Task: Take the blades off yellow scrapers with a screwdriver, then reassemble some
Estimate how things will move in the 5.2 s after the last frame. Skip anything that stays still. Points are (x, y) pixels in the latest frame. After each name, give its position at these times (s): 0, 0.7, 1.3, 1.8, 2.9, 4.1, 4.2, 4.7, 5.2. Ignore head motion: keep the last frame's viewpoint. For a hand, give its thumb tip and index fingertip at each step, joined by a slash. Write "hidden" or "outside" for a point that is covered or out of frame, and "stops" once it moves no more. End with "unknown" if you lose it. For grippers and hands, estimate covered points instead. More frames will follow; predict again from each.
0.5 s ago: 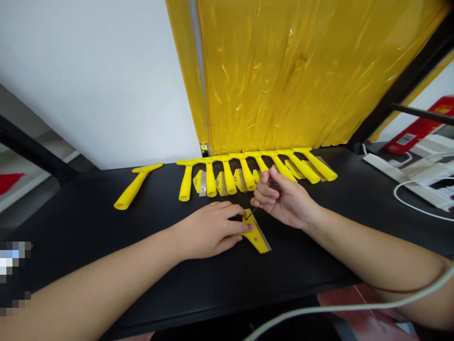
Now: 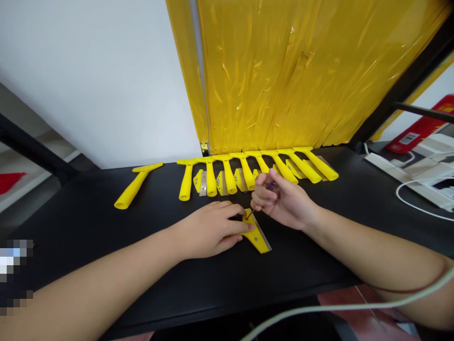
small dark red screwdriver: (264, 198) (259, 201) (255, 200) (261, 196) (275, 201) (267, 219) (263, 226) (263, 221) (269, 215)
scraper blade with yellow plate: (262, 233) (262, 232) (261, 233) (262, 232) (263, 232) (268, 246) (267, 243) stops
right hand: (269, 170)/(262, 184) (271, 180)/(271, 185) (264, 182)/(259, 187) (266, 172)/(259, 193) (283, 164)/(282, 188) (269, 209)/(256, 225) (271, 205)/(266, 211) (268, 198)/(265, 215) (269, 190)/(267, 218)

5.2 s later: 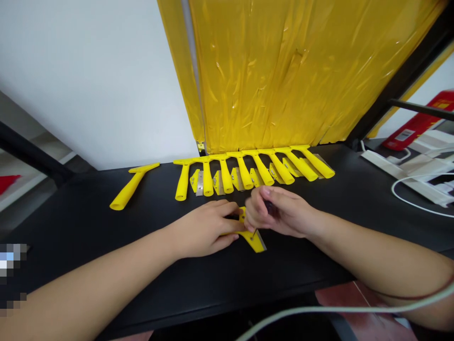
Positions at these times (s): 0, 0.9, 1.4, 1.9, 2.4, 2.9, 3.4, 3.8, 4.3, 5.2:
small dark red screwdriver: (263, 214) (264, 217) (261, 211) (258, 216) (259, 216) (270, 214) (270, 209) (275, 189) (262, 193) (266, 184)
yellow scraper handle: (240, 231) (241, 231) (241, 230) (241, 230) (240, 231) (239, 229) (236, 227) (233, 213) (230, 210) (231, 198)
scraper blade with yellow plate: (261, 240) (263, 244) (261, 240) (260, 237) (260, 237) (262, 242) (251, 229) stops
left hand: (237, 236)/(249, 234) (236, 236)/(246, 235) (237, 236)/(248, 234) (237, 235)/(250, 232) (237, 236)/(246, 235) (235, 235)/(247, 232) (235, 235)/(243, 226) (233, 219)/(243, 206) (235, 218)/(243, 215) (226, 207)/(243, 201)
right hand: (263, 189)/(261, 217) (268, 198)/(259, 212) (267, 194)/(259, 204) (263, 193)/(265, 205) (263, 192)/(266, 216) (267, 182)/(259, 212) (272, 172)/(265, 205) (257, 178)/(258, 178) (244, 208)/(242, 195) (242, 193)/(254, 182)

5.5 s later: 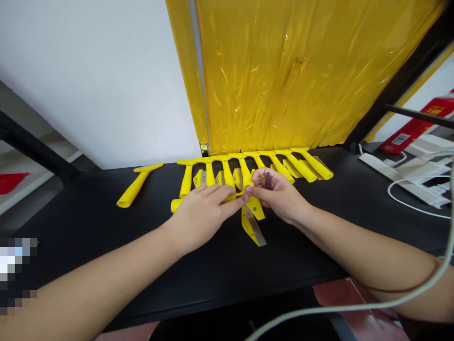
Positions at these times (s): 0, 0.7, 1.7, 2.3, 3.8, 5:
small dark red screwdriver: (267, 184) (269, 189) (270, 192) (270, 191) (286, 165) (282, 166)
yellow scraper handle: (233, 197) (217, 177) (228, 184) (217, 177) (274, 161) (271, 164)
scraper blade with yellow plate: (253, 226) (253, 226) (253, 226) (253, 226) (250, 229) (178, 185)
left hand: (229, 206)/(246, 198) (215, 186)/(219, 177) (227, 200)/(233, 193) (217, 191)/(219, 185) (243, 233)/(250, 237) (175, 188)/(178, 186)
right hand: (244, 190)/(254, 182) (251, 199)/(252, 200) (247, 199)/(247, 190) (251, 201)/(248, 201) (266, 166)/(272, 169) (264, 168)/(269, 170)

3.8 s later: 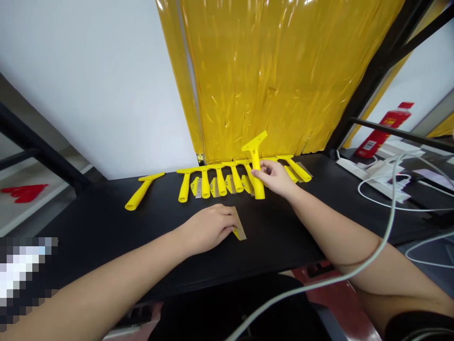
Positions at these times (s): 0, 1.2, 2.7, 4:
small dark red screwdriver: (266, 170) (264, 171) (257, 173) (262, 172)
yellow scraper handle: (257, 167) (252, 171) (161, 177) (164, 190)
scraper blade with yellow plate: (238, 224) (177, 191) stops
left hand: (232, 227)/(238, 232) (175, 193)/(178, 192) (169, 184)/(164, 177) (169, 187)/(168, 189)
right hand: (250, 171)/(256, 174) (249, 173)/(254, 175) (243, 177)/(244, 174) (250, 175)/(251, 175)

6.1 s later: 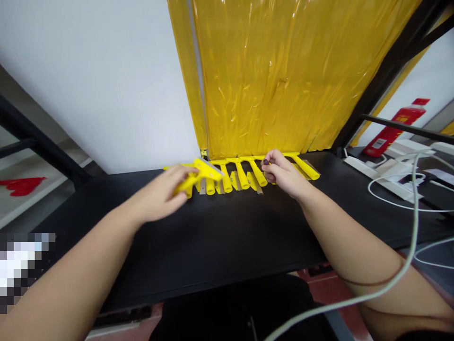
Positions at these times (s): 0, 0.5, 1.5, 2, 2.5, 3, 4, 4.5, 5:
small dark red screwdriver: (267, 164) (248, 186) (239, 192) stops
yellow scraper with blade: (193, 179) (232, 219) stops
left hand: (184, 192)/(196, 175) (212, 231)/(241, 224) (216, 229)/(239, 226) stops
right hand: (260, 167)/(266, 165) (243, 182)/(247, 176) (236, 192)/(237, 187) (241, 183)/(234, 177) (239, 178)/(241, 176) (242, 175)/(236, 176) (243, 175)/(248, 179) stops

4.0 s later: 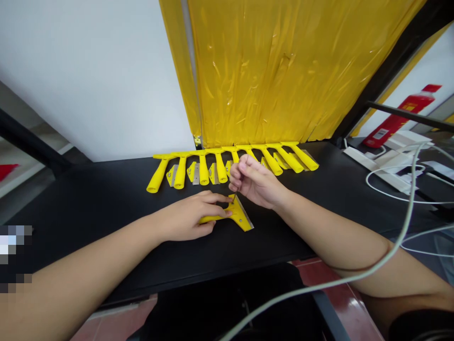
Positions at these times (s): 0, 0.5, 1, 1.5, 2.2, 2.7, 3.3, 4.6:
right hand: (238, 164)/(244, 170) (239, 163)/(242, 170) (239, 164)/(242, 170) (238, 162)/(241, 170) (240, 156)/(236, 172) (241, 158)/(237, 169) (240, 159)/(243, 170) (246, 155)/(250, 169)

